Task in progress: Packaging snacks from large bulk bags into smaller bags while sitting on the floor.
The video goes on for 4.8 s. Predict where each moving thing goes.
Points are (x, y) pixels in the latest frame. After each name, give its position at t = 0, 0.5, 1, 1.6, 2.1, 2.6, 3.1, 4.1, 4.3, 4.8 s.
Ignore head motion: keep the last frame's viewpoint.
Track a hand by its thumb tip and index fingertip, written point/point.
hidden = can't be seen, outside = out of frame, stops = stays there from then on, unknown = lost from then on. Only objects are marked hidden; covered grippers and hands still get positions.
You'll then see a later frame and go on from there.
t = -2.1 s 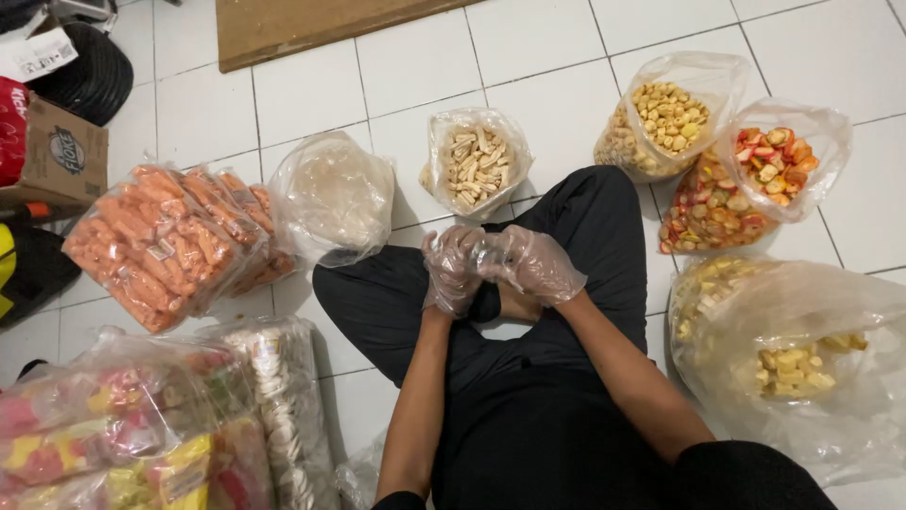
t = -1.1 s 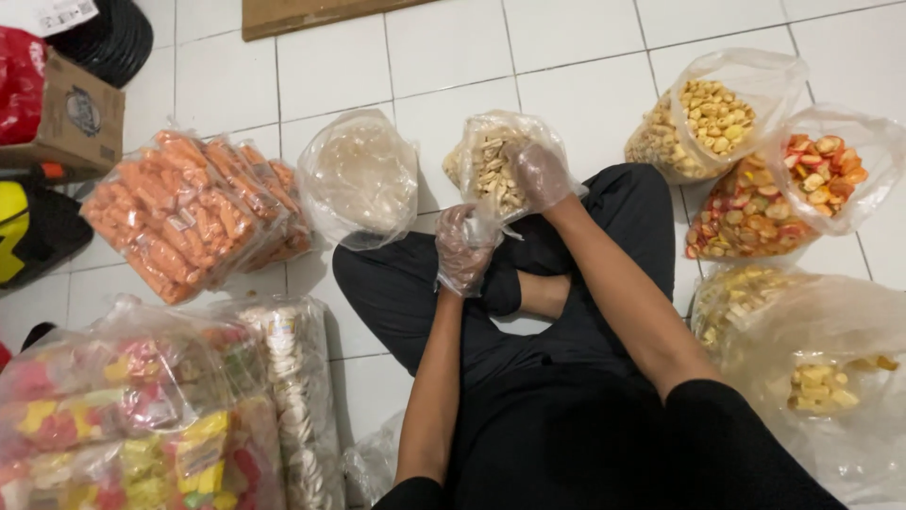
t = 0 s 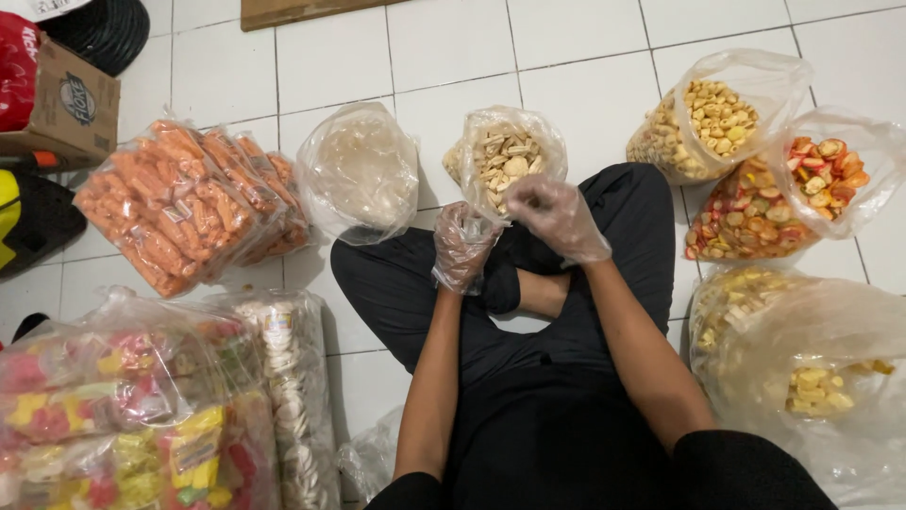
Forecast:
small clear plastic bag: (481, 224) (492, 232) (463, 206) (467, 206) (459, 186) (453, 220) (509, 243) (480, 250) (484, 248) (496, 242)
bag of pale beige snack slices: (505, 162) (505, 162) (505, 162) (522, 181) (519, 183) (518, 194) stops
left hand: (498, 219)/(472, 212) (514, 236)/(496, 218) (472, 208)/(448, 180) (477, 180)/(469, 184) (472, 163)/(475, 161) (436, 194)/(447, 193) (465, 233)/(448, 218) (466, 237)/(463, 239) (443, 228)/(441, 229) (509, 266)/(487, 223)
right hand: (497, 206)/(504, 199) (521, 232)/(511, 216) (537, 179)/(578, 127) (563, 175)/(563, 156) (520, 139)/(522, 145) (551, 193)/(570, 160) (524, 246)/(526, 219) (504, 275)/(507, 261) (518, 271)/(518, 256) (517, 267)/(499, 260)

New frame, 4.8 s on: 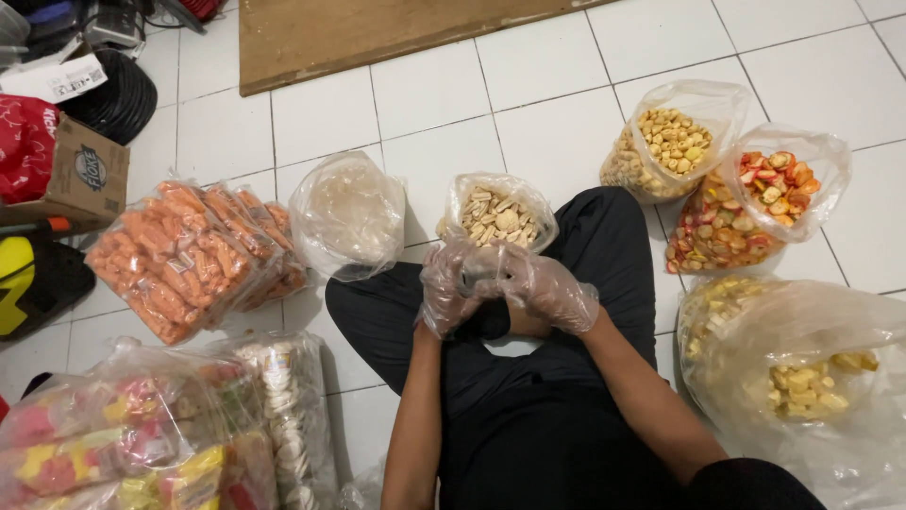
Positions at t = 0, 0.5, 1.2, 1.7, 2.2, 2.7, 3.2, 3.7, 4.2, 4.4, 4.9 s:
small clear plastic bag: (478, 266) (466, 267) (462, 266) (461, 265) (465, 266) (469, 266) (467, 265) (460, 267) stops
bag of round yellow snacks: (668, 142) (668, 142) (668, 137) (588, 134) (566, 140) stops
bag of red-orange snacks: (753, 200) (753, 200) (753, 200) (753, 200) (753, 200) (747, 194) (710, 204) (701, 205) stops
left hand: (494, 289)/(470, 250) (480, 280)/(455, 247) (475, 272)/(449, 243) (472, 270)/(449, 242) (474, 273)/(451, 241) (478, 270)/(456, 241) (474, 269)/(452, 242) stops
right hand: (498, 287)/(481, 283) (493, 299)/(486, 287) (614, 154)/(631, 143) (550, 150)/(552, 150) (636, 159)/(651, 145) (681, 214)/(699, 210) (668, 233)/(683, 220) (490, 240)/(489, 233) (486, 248)/(483, 238) (488, 230)/(493, 216) (470, 246)/(478, 228)

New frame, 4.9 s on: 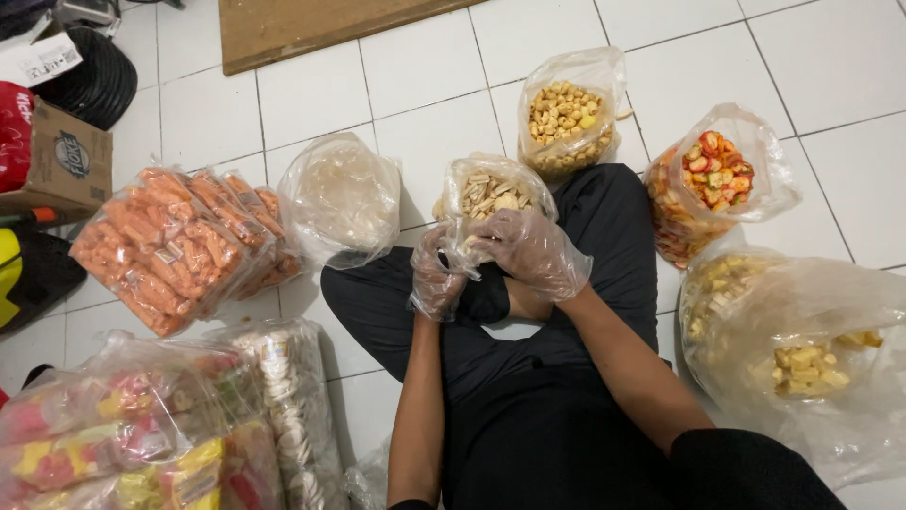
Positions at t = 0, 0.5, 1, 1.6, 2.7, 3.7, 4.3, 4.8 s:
left hand: (474, 254)/(448, 229) (469, 253)/(439, 224) (471, 255)/(442, 227) (473, 259)/(443, 229) (489, 279)/(467, 238) (474, 250)/(442, 230) (478, 259)/(440, 229) (479, 258)/(441, 231)
right hand: (470, 233)/(479, 213) (481, 223)/(483, 219) (480, 234)/(486, 233) (470, 237)/(479, 222) (456, 277)/(466, 261) (487, 240)/(487, 237) (494, 245)/(492, 240) (493, 240)/(492, 230)

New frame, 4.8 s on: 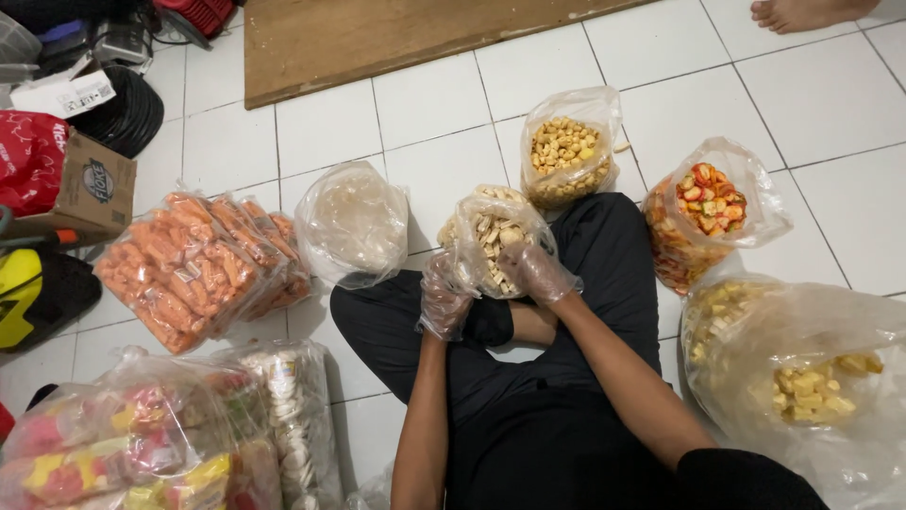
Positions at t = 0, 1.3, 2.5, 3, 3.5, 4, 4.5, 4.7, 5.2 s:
left hand: (483, 279)/(447, 252) (479, 275)/(451, 256) (483, 277)/(450, 252) (486, 286)/(452, 254) (490, 295)/(476, 260) (485, 276)/(462, 258) (477, 275)/(448, 254) stops
right hand: (496, 263)/(495, 254) (461, 245)/(471, 241) (482, 248)/(487, 234) (468, 293)/(474, 271) (493, 302)/(480, 282) (478, 269)/(476, 264) (488, 266)/(483, 246) (488, 278)/(482, 251) (486, 266)/(488, 251)

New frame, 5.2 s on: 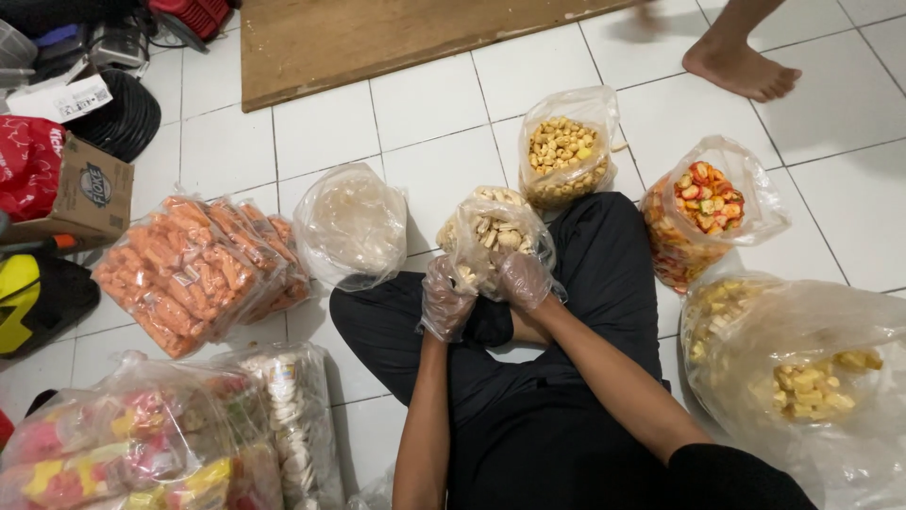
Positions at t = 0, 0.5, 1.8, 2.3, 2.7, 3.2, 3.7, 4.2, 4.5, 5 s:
right hand: (486, 267)/(489, 251) (497, 240)/(503, 222) (481, 267)/(481, 257) (493, 270)/(495, 259) (492, 247)/(495, 234) (486, 251)/(489, 242) (497, 238)/(502, 235) (491, 260)/(504, 263) (496, 258)/(505, 252) (489, 253)/(496, 244)

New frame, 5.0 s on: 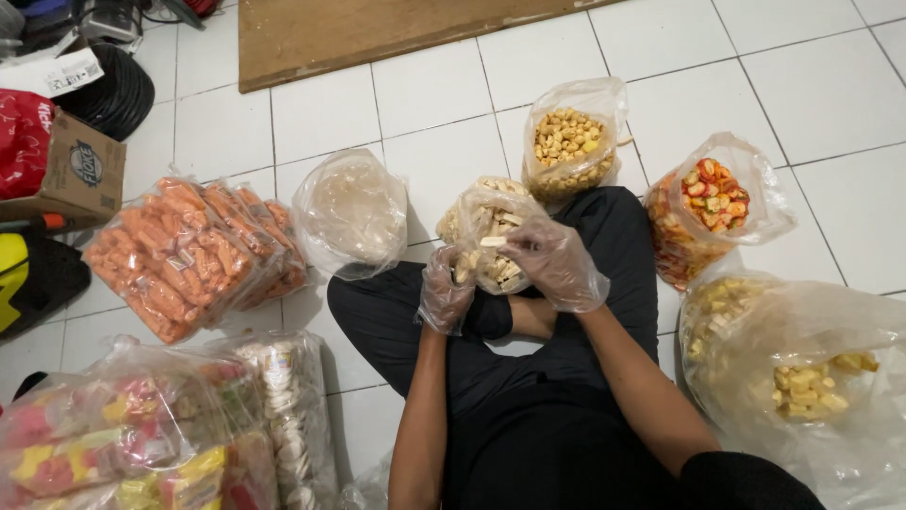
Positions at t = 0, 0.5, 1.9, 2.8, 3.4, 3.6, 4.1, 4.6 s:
small clear plastic bag: (464, 265) (465, 266) (468, 262) (478, 266) (475, 264) (474, 265) (475, 266) (481, 272)
left hand: (476, 267)/(459, 250) (481, 271)/(460, 253) (480, 259)/(457, 245) (503, 266)/(479, 243) (489, 269)/(464, 246) (487, 268)/(465, 246) (489, 271)/(466, 245) (490, 277)/(479, 250)
right hand: (495, 246)/(502, 237) (481, 262)/(490, 242) (490, 243)/(492, 232) (482, 244)/(483, 233) (503, 233)/(517, 221) (493, 247)/(498, 240) (482, 258)/(483, 251) (485, 278)/(490, 266)

